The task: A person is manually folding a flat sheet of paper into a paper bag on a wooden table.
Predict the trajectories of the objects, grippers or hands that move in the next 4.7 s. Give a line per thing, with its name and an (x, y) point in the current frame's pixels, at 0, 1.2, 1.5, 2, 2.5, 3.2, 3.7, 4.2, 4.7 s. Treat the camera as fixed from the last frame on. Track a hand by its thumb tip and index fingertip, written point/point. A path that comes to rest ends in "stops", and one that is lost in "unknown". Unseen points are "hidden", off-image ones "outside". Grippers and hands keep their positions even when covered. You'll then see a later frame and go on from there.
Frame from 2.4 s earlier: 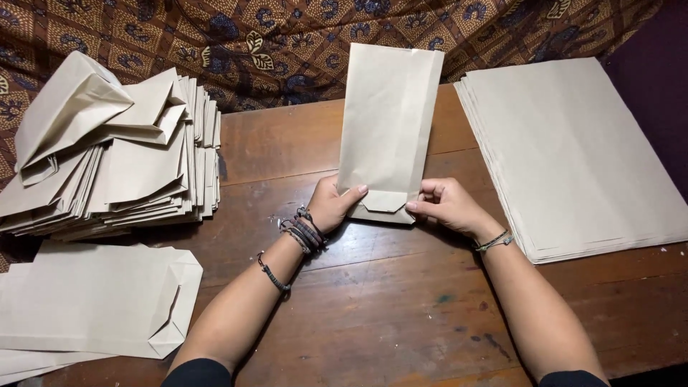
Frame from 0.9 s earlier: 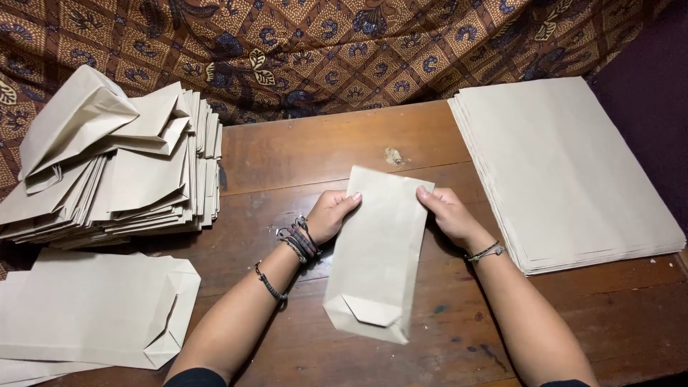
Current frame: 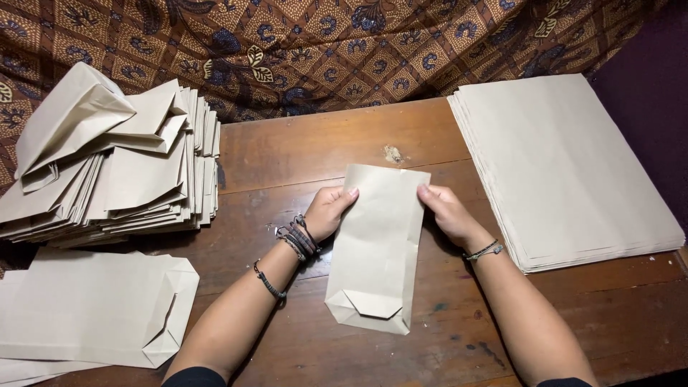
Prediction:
beige folded paper bag: (377, 246) (378, 193) (376, 177) (386, 157) (388, 145) (384, 140) (384, 137) (385, 166) (353, 165)
left hand: (357, 192)/(357, 208) (361, 187)/(360, 199) (359, 184)/(357, 196) (364, 196)/(361, 204) (361, 192)/(361, 200) (364, 194)/(362, 198) (360, 190)/(361, 190) (356, 216)/(375, 180) (353, 193)/(356, 189)
right hand: (417, 185)/(405, 202) (408, 198)/(419, 214) (402, 207)/(411, 222) (406, 200)/(415, 215) (399, 210)/(407, 219) (404, 198)/(408, 210) (413, 197)/(410, 199) (442, 177)/(430, 161) (419, 184)/(429, 160)

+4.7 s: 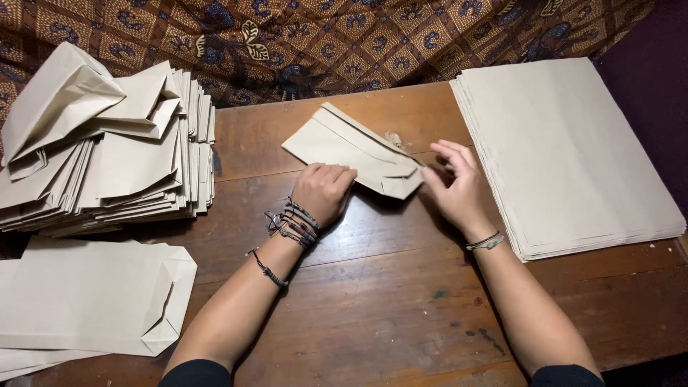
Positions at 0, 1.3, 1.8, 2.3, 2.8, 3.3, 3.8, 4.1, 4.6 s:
left hand: (353, 180)/(356, 175) (361, 193)/(360, 191) (350, 190)/(351, 189) (326, 193)/(322, 193) (319, 190)/(314, 190) (320, 188)/(314, 190) (318, 189)/(315, 190) (318, 189)/(315, 191) (310, 188)/(308, 190)
right hand: (421, 170)/(431, 146) (405, 194)/(405, 189) (409, 194)/(410, 192) (412, 195)/(412, 189) (411, 190)/(412, 188) (409, 190)/(411, 189) (410, 194)/(411, 190) (410, 191)/(410, 190) (413, 193)/(415, 185)

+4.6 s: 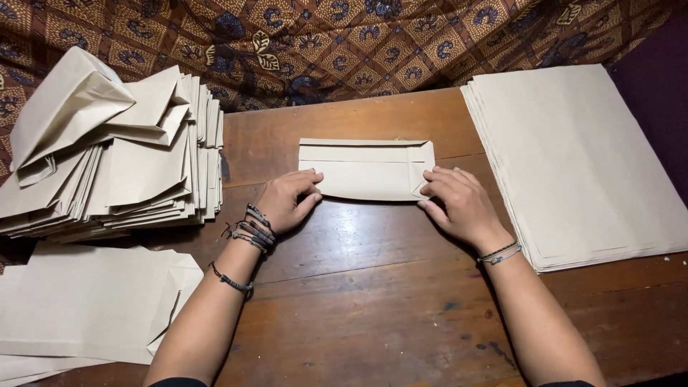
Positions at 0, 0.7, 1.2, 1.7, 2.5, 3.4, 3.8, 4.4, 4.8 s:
left hand: (319, 196)/(317, 198) (315, 196)/(314, 198) (310, 195)/(311, 196) (305, 192)/(301, 192) (304, 191)/(301, 193) (306, 188)/(298, 190) stops
right hand: (423, 203)/(425, 194) (426, 195)/(427, 194) (426, 194)/(426, 192) (425, 193)/(425, 191) stops

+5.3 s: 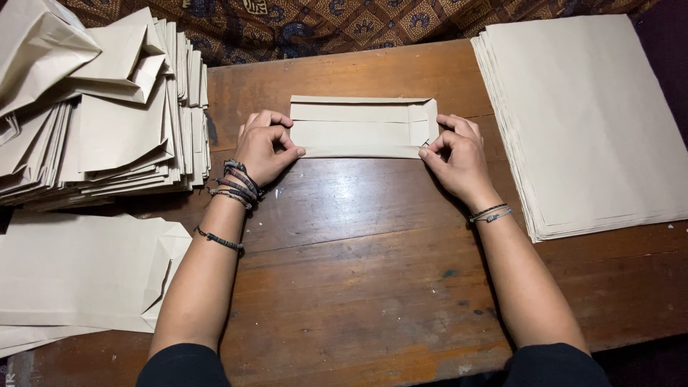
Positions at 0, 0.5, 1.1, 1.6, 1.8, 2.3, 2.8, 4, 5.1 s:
beige folded paper bag: (363, 127) (364, 127) (363, 128) (365, 129) (371, 138) (389, 161) (386, 170) (372, 141) (373, 140)
left hand: (299, 153)/(292, 150) (300, 153)/(291, 150) (293, 152)/(280, 142) (301, 158)/(286, 129) (323, 185)/(320, 131) (386, 238)/(392, 196) (425, 199)/(426, 137) (399, 133)/(398, 100) (400, 131)/(398, 99)
right hand: (423, 154)/(431, 153) (422, 155)/(431, 153) (424, 155)/(436, 150) (432, 153)/(447, 140) (443, 146)/(459, 130) (425, 150)/(436, 126) (423, 147)/(430, 121) (394, 182)/(398, 143) (391, 210)/(392, 165)

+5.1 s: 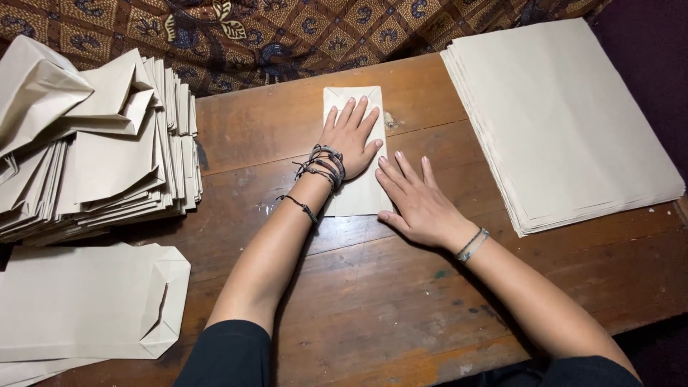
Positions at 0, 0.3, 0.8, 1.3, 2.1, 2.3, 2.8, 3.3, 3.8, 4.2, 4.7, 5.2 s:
right hand: (378, 216)/(376, 174) (381, 245)/(381, 197) (402, 186)/(398, 154) (367, 111)/(375, 88) (387, 105)/(386, 87) (371, 113)/(378, 93) (373, 159)/(380, 126) (380, 199)/(381, 162) (378, 274)/(383, 222) (398, 168)/(390, 139) (381, 204)/(381, 165) (407, 222)/(397, 195)

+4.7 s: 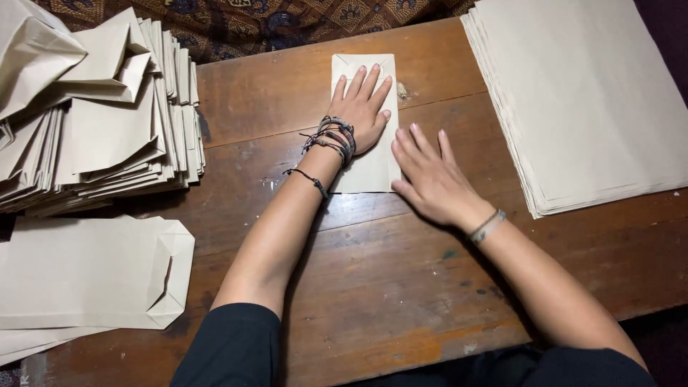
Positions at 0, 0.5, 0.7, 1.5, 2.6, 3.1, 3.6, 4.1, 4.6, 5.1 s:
beige folded paper bag: (364, 123) (365, 123) (364, 123) (365, 125) (365, 132) (359, 148) (351, 161) (354, 151) (357, 150) (359, 136)
left hand: (388, 111)/(390, 78) (389, 114)/(389, 80) (392, 116)/(387, 82) (390, 118)/(388, 78) (329, 95)/(322, 72) (323, 87)/(328, 95) (326, 86)/(331, 99) (335, 86)/(335, 106) (335, 88)/(336, 111) (338, 95)/(339, 113)
right hand: (390, 181)/(392, 139) (417, 201)/(408, 172) (400, 112)/(401, 84) (390, 74)/(394, 52) (395, 84)/(403, 68) (391, 73)/(382, 77) (379, 81)/(375, 100) (377, 79)/(375, 99) (374, 84)/(371, 99) (381, 85)/(379, 100)

